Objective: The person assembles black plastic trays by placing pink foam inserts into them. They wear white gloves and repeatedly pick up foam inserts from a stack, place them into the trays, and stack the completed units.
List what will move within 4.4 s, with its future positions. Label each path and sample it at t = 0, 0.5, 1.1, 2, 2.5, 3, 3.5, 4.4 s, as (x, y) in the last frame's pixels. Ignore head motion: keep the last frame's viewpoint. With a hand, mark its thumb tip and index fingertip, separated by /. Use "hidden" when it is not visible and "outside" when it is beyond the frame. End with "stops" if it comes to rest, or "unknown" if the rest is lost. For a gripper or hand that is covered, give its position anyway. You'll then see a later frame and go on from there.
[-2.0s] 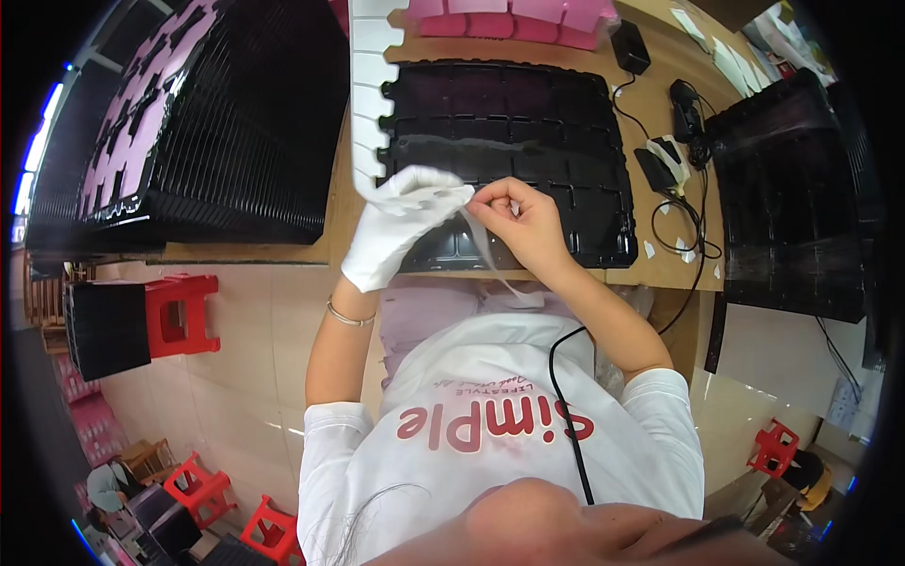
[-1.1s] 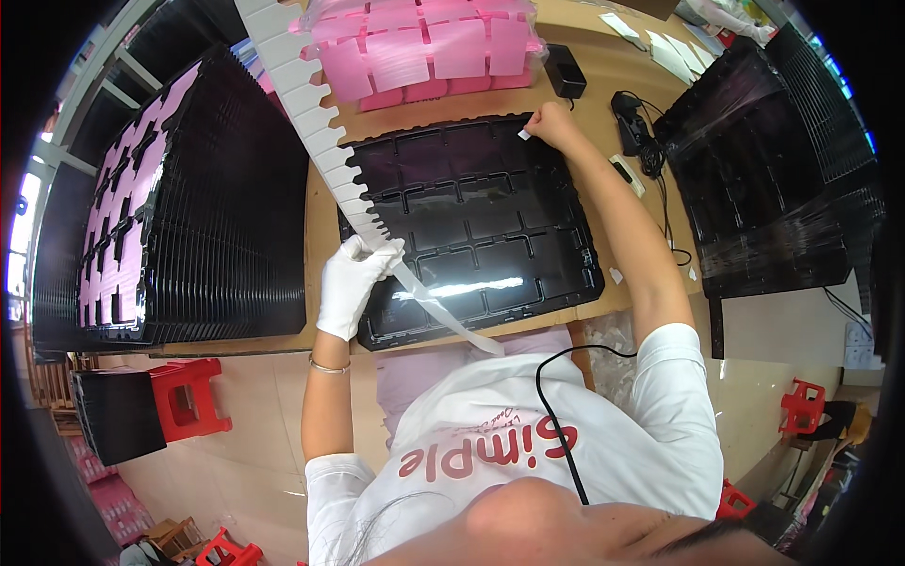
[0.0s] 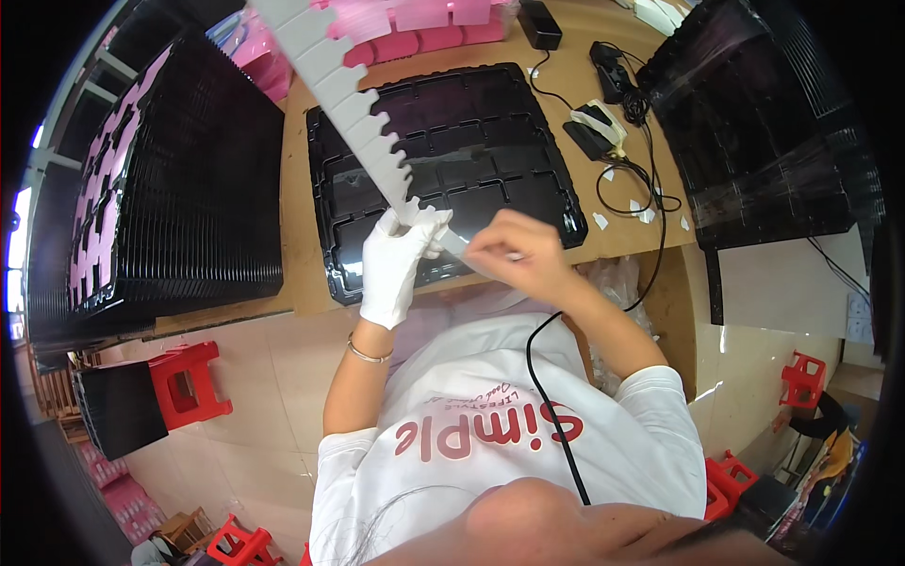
long white notched strip of adhesive tabs: (371, 149) (357, 158) (381, 161) (328, 175) (291, 137) (352, 98) stops
pink foam insert: hidden hidden hidden (399, 6) (408, 11) (404, 8) (425, 74) (439, 163)
small white adhesive tab: hidden (543, 215) (647, 282) hidden hidden hidden hidden hidden
left hand: (438, 219)/(430, 209) (457, 235)/(447, 223) (458, 248)/(445, 238) (434, 334)/(426, 328) (402, 349)/(398, 313) (300, 65)/(284, 72) (339, 137)/(340, 152) (339, 215)/(304, 196)
right hand: (479, 246)/(479, 239) (546, 209)/(554, 204) (652, 279)/(659, 273) outside (492, 15)/(492, 15) (494, 23)/(490, 23) (530, 115)/(529, 115) (552, 191)/(565, 166)

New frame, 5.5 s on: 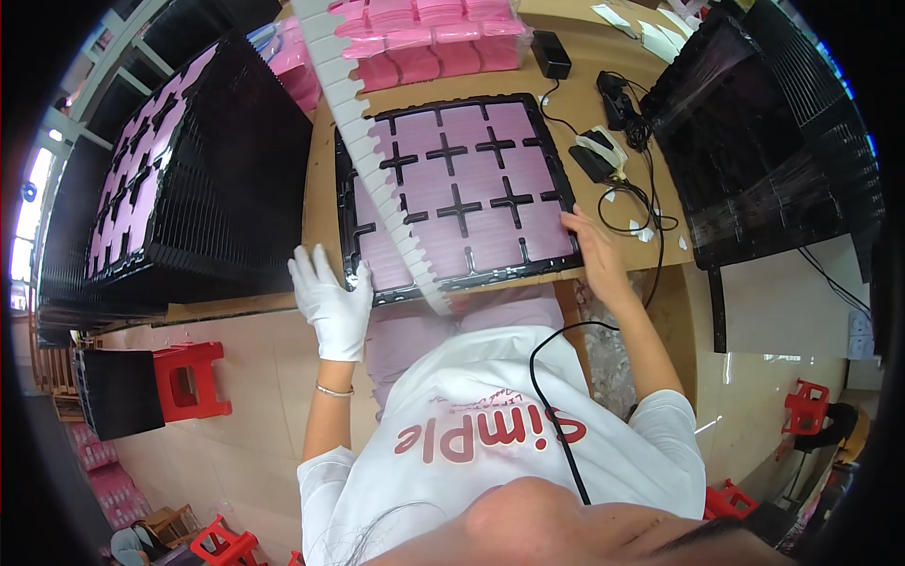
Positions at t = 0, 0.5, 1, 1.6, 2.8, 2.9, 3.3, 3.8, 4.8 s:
black plastic tray: (455, 188) (414, 217) (142, 163) (133, 158) stops
pink foam insert: (455, 184) (418, 202) (142, 159) (132, 158) stops
short stack of black plastic trays: (820, 99) (820, 99) (820, 99) (820, 99) (820, 99) (820, 99) (848, 162) (836, 191) (432, 168)
left hand: (357, 268)/(319, 247) (316, 319)/(303, 311) (57, 250)/(59, 244) (183, 198)/(180, 154) (563, 54)/(545, 60) (605, 49)/(583, 58) unknown
right hand: (576, 239)/(568, 223) (589, 257)/(582, 227) (573, 248)/(562, 224) (551, 257)/(546, 229) (821, 300)/(814, 282) (840, 304)/(834, 288) unknown

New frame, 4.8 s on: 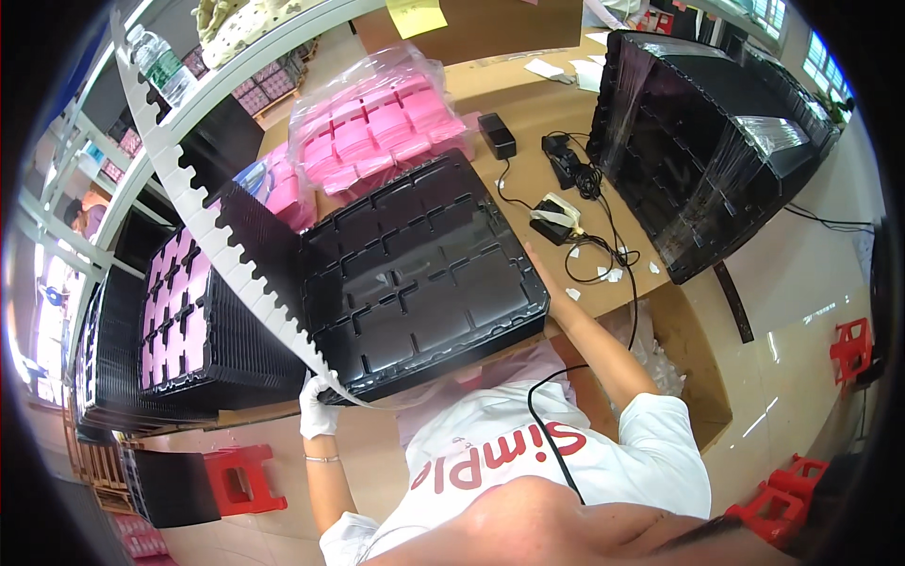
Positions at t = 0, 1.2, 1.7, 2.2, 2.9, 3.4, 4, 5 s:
long white notched strip of adhesive tabs: (233, 266) (242, 309) (225, 316) (289, 292) (290, 276) (290, 285) (282, 306) (282, 318)
short stack of black plastic trays: (417, 276) (428, 253) stops
left hand: (324, 379)/(327, 373) (271, 339)/(305, 322) (316, 331)/(331, 331) (327, 330)/(333, 329) (352, 335)/(355, 330) (344, 331)/(348, 329) (334, 340)/(339, 340) (340, 352)/(346, 353)
right hand: (526, 244)/(501, 242) (405, 387)/(394, 378) (407, 365)/(406, 360) (372, 311)/(365, 303) (354, 211)/(356, 208) (349, 220)/(346, 222) (374, 356)/(375, 346) (375, 336)/(379, 329)

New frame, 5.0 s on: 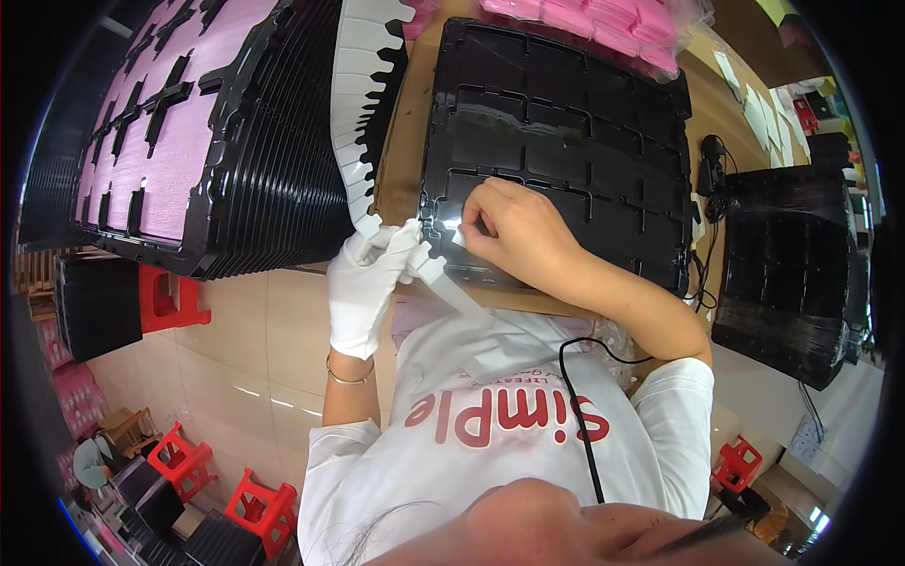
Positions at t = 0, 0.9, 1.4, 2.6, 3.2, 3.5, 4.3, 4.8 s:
long white notched strip of adhesive tabs: (346, 149) (347, 150) (347, 151) (450, 49) (447, 48) (500, 84) (506, 79) (503, 68)
small white adhesive tab: hidden hidden hidden (639, 101) (644, 132) (603, 306) hidden hidden
left hand: (411, 230)/(413, 232) (417, 232)/(417, 231) (417, 235)/(416, 232) (496, 213)/(491, 211) (499, 210)/(494, 211) (545, 224)/(531, 206) (566, 250)/(555, 228) (565, 245)/(551, 227)
right hand: (472, 231)/(480, 225) (471, 230)/(480, 216) (481, 254)/(485, 246) (643, 100)/(648, 102) (651, 130)/(651, 131) (612, 221)/(586, 230) (657, 257)/(666, 258) (654, 268)/(660, 266)

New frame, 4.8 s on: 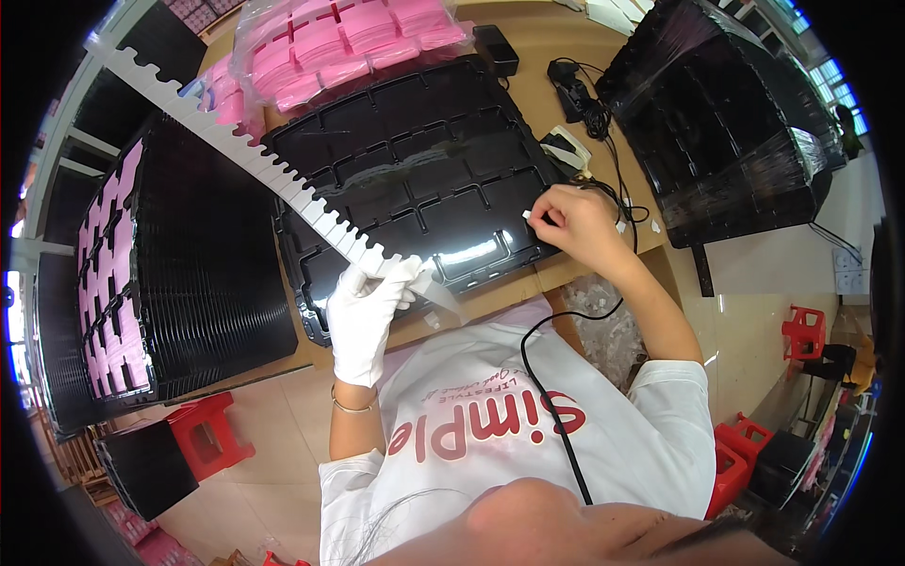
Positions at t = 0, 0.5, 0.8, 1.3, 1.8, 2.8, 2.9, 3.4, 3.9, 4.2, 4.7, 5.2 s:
long white notched strip of adhesive tabs: (271, 174) (252, 170) (246, 170) (233, 186) (247, 216) (219, 197) (204, 194) (218, 163) (223, 178) stops
pink foam insert: hidden hidden hidden hidden hidden hidden hidden (330, 33) (312, 23) (326, 24) (343, 29) (357, 43)
small white adhesive tab: (527, 215) (528, 211) (530, 211) (654, 285) hidden hidden hidden hidden hidden hidden hidden hidden
left hand: (410, 265)/(399, 255) (409, 266)/(398, 253) (413, 268)/(403, 255) (412, 318)/(405, 315) (403, 345)/(398, 338) (385, 370)/(386, 363) (380, 368)/(379, 362) (310, 367)/(347, 367) (312, 175)/(309, 168) (282, 68)/(320, 74) (323, 59)/(351, 62) (279, 68)/(253, 61)
right hand: (537, 225)/(544, 219) (535, 208)/(547, 202) (534, 204)/(545, 202) (661, 285)/(659, 287) (621, 368)/(569, 395) (331, 169)/(332, 192) (369, 22)/(372, 23) (379, 36)/(380, 29) outside outside (408, 15)/(400, 13) (469, 38)/(454, 30)

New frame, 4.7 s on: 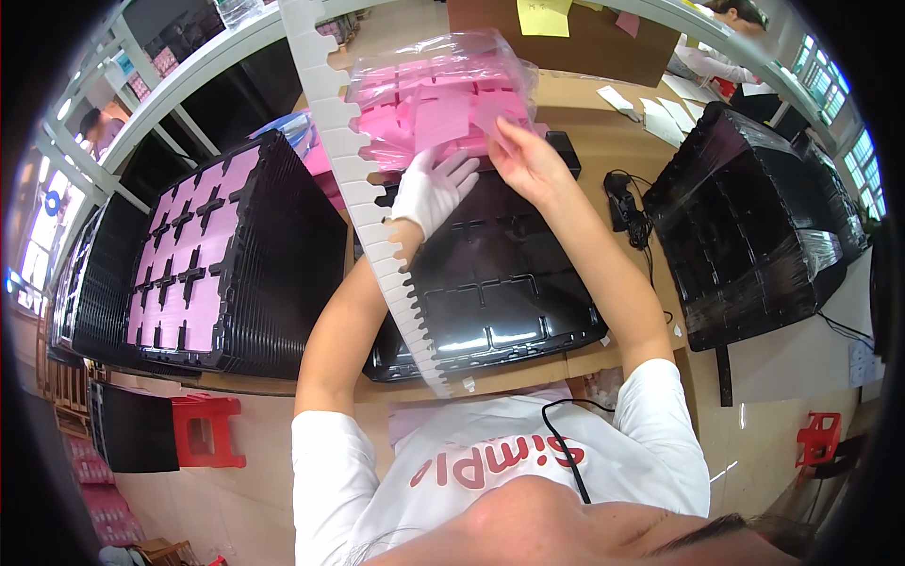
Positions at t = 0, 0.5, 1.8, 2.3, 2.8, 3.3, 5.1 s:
pink foam insert: (445, 116) (457, 133) (484, 235) (474, 257) (473, 259) (474, 256) (470, 267)
left hand: (426, 138)/(445, 144) (392, 136)/(366, 119) (412, 283)/(383, 252) (394, 326)/(369, 297) (381, 307)/(349, 284) (383, 236)/(375, 218) (377, 225)/(373, 223)
right hand: (501, 118)/(494, 114) (545, 148)/(534, 138) (568, 260)/(570, 238) (573, 288)/(583, 250) (584, 283)/(592, 249) (550, 182)/(545, 175) (395, 203)/(403, 198)

